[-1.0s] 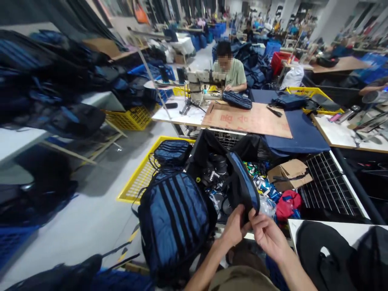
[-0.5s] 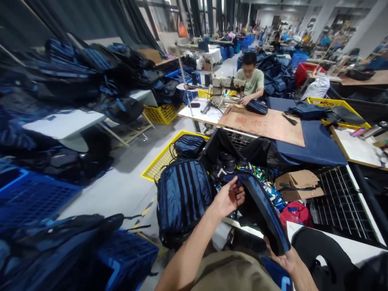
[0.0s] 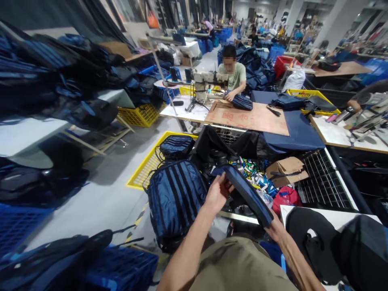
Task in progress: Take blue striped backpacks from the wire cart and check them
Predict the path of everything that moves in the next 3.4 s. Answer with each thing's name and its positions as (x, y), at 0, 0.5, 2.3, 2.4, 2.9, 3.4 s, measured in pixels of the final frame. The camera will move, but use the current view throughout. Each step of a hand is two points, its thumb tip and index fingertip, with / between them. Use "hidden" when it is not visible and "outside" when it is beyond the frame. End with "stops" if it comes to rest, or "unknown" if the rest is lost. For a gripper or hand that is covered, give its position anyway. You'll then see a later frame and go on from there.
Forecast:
blue and black backpack shell: (246, 196) (237, 197) (268, 189) (263, 188) (230, 189) (244, 211)
left hand: (226, 172)/(225, 175) (205, 174)/(214, 174) unknown

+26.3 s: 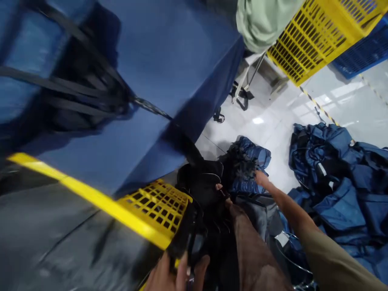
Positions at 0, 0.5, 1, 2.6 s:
bundle of blue backpack panels with black straps: (249, 168) (249, 169) (257, 181) (295, 210)
right hand: (253, 178)/(255, 176) (246, 172)/(249, 172) (256, 190)/(260, 196) (327, 194)/(340, 206)

